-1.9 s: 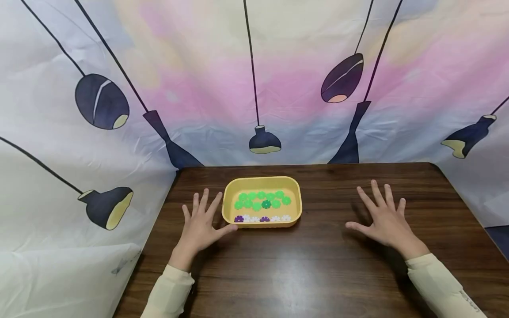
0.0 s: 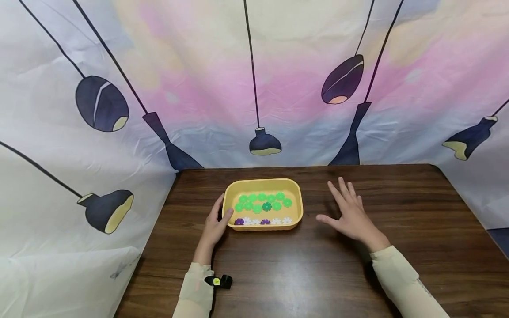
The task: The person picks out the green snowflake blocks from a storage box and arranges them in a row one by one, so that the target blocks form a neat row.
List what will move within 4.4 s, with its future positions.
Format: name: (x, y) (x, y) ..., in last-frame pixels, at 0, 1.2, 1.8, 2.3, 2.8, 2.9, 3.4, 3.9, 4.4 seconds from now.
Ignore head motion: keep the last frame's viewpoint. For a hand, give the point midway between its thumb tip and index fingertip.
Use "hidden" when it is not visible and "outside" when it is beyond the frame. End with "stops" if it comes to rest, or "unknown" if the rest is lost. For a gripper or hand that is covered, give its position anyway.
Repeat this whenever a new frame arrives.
light green snowflake block: (277, 207) (277, 207) (277, 207) (277, 205) (279, 208) (279, 208) (280, 209) (280, 209) (280, 197)
right hand: (318, 199) (270, 192) (264, 206) (267, 215) (269, 217) (269, 217) (267, 216) (268, 216) (268, 198)

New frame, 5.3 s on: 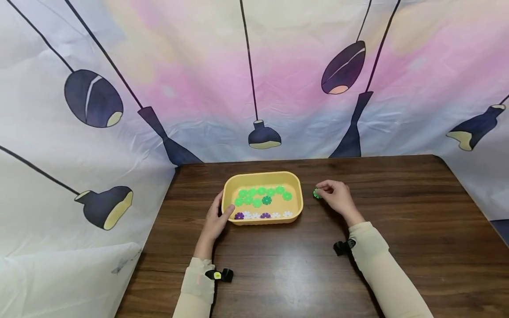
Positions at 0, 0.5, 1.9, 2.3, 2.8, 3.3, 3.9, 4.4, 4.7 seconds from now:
right hand: (311, 189) (315, 193) (315, 193) (297, 183) (275, 192) (280, 199) (281, 200) (273, 195) (270, 193)

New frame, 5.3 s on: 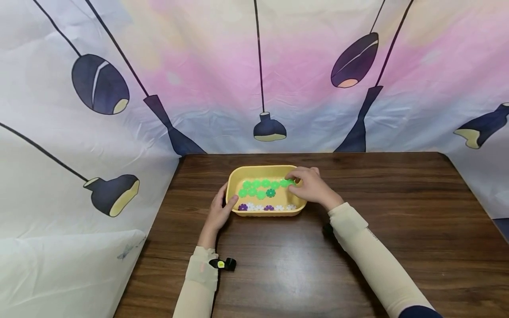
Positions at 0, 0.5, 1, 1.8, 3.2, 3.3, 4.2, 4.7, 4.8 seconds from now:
light green snowflake block: (291, 183) (298, 181) (313, 177) (335, 183) (340, 191) stops
right hand: (281, 184) (289, 182) (303, 179) (325, 185) (330, 194) (330, 194) (324, 188) (308, 178) (304, 178)

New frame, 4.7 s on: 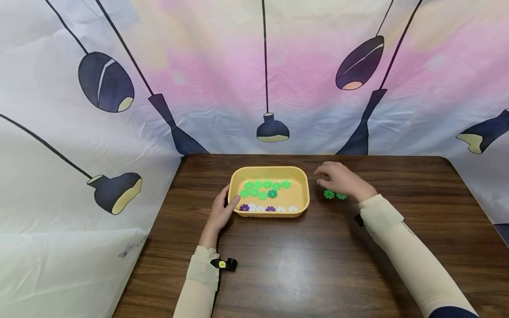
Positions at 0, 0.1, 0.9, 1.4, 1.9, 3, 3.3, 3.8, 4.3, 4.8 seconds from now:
dark green snowflake block: (273, 193) (273, 193) (273, 193) (273, 193) (272, 195) (273, 193) (279, 191) (287, 189) (300, 186) (315, 186)
right hand: (310, 179) (306, 179) (279, 183) (266, 193) (263, 200) (262, 196) (267, 193) (275, 193) (290, 189) (303, 189)

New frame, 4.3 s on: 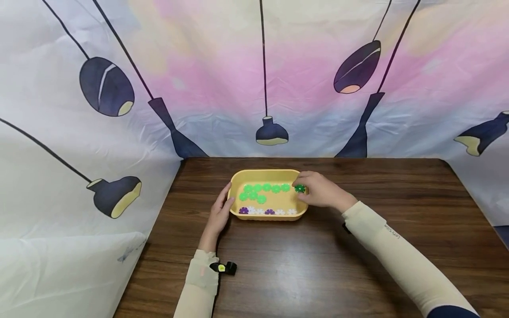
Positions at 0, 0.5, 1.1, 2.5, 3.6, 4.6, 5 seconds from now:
dark green snowflake block: (300, 188) (314, 188) (336, 191) (352, 195) hidden (353, 198) (353, 198)
right hand: (290, 192) (302, 191) (324, 194) (342, 198) (330, 187) (264, 188) (257, 203)

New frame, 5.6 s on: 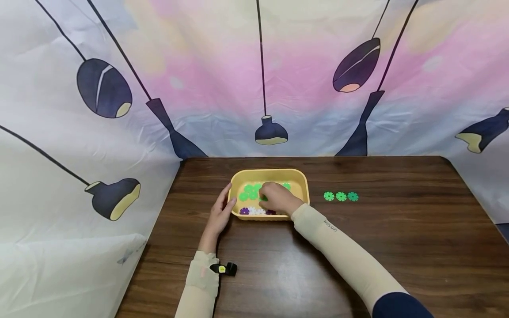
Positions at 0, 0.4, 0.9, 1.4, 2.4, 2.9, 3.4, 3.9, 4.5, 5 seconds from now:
light green snowflake block: (263, 198) (263, 198) (264, 199) (263, 199) (267, 196) (276, 192) (285, 188) (298, 184) (319, 185) (335, 187)
right hand: (257, 204) (255, 202) (258, 204) (255, 204) (260, 201) (267, 196) (275, 191) (286, 188) (308, 188) (328, 193)

